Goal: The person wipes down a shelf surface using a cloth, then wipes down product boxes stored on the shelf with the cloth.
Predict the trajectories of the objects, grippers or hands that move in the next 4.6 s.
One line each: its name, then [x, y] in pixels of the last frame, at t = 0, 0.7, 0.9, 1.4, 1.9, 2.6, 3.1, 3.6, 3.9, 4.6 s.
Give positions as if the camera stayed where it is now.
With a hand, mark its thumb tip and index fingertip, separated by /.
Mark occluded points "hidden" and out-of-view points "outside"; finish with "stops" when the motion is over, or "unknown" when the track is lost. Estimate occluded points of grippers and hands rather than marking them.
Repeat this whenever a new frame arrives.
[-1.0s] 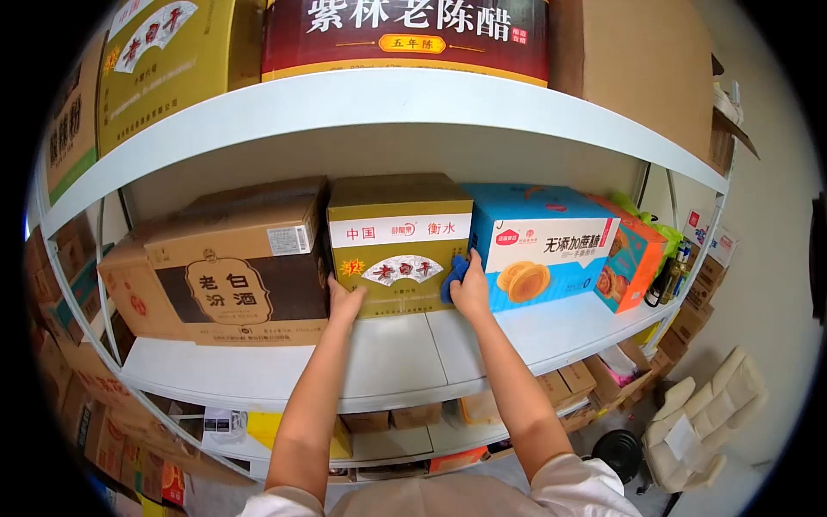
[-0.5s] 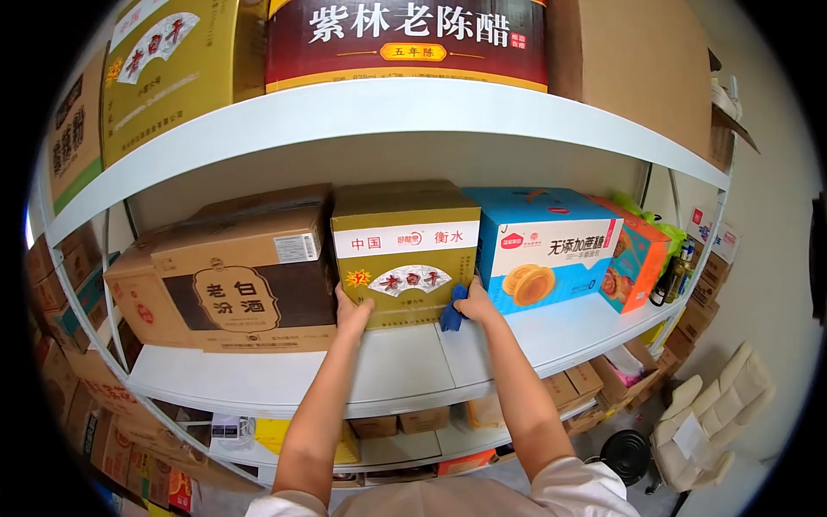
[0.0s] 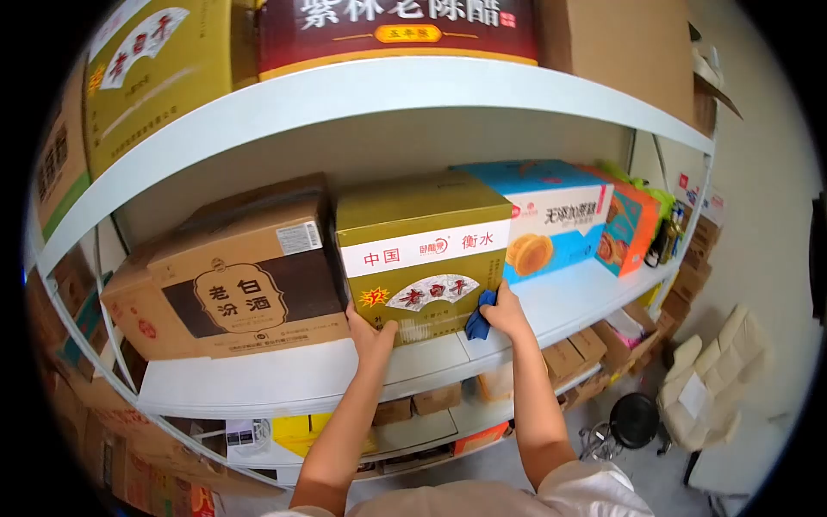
olive-gold liquor carton with white stripe: [423, 262] [452, 298] [457, 300] [481, 319] [465, 324] [478, 311] [453, 329] [458, 334] [456, 334] [437, 332]
blue cloth: [479, 317] [519, 352] [527, 360] [600, 228] [535, 224] [351, 264] [462, 219] [504, 221] [495, 203] [345, 220]
left hand: [390, 321]/[357, 296] [419, 375]/[376, 346] [421, 381]/[371, 354] [385, 323]/[336, 284] [380, 322]/[371, 297] [376, 324]/[352, 299] [379, 320]/[360, 299] [377, 323]/[367, 292] stops
right hand: [483, 306]/[496, 280] [525, 342]/[532, 316] [533, 350]/[536, 319] [607, 230]/[609, 210] [544, 235]/[529, 214] [358, 298]/[353, 275] [479, 220]/[467, 212] [537, 225]/[505, 214] [509, 208]/[504, 196] [357, 211]/[336, 218]

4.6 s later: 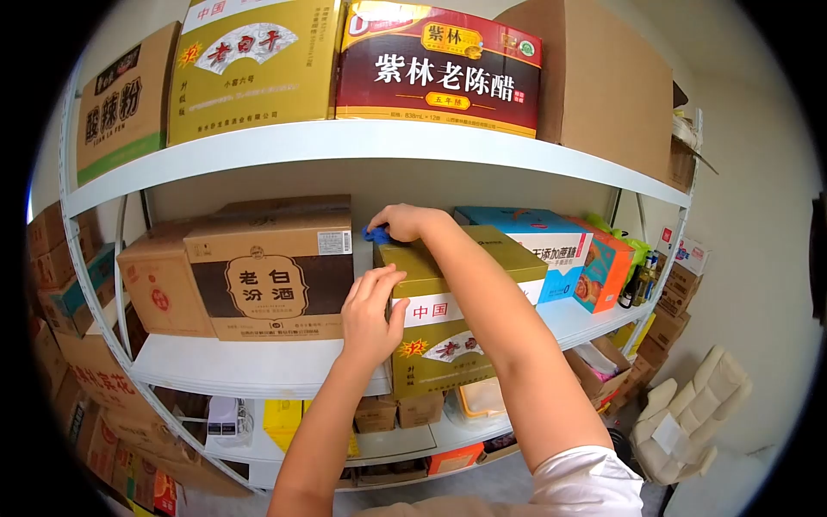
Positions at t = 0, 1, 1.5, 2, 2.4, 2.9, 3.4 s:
olive-gold liquor carton with white stripe: [446, 310] [462, 313] [477, 314] [472, 312] [471, 312] [465, 312] [471, 308]
blue cloth: [376, 234] [422, 246] [407, 278] [525, 254] [539, 256] [507, 280] [408, 313]
left hand: [403, 302]/[400, 277] [404, 301]/[391, 271] [411, 302]/[391, 234] [412, 302]/[421, 271] [412, 305]/[421, 273] [410, 285]/[421, 269] [415, 282]/[421, 270]
right hand: [387, 228]/[368, 232] [431, 255]/[419, 251] [426, 288]/[407, 277] [535, 257]/[526, 251] [543, 275]/[541, 251] [492, 312]/[498, 284] [401, 347]/[395, 330]

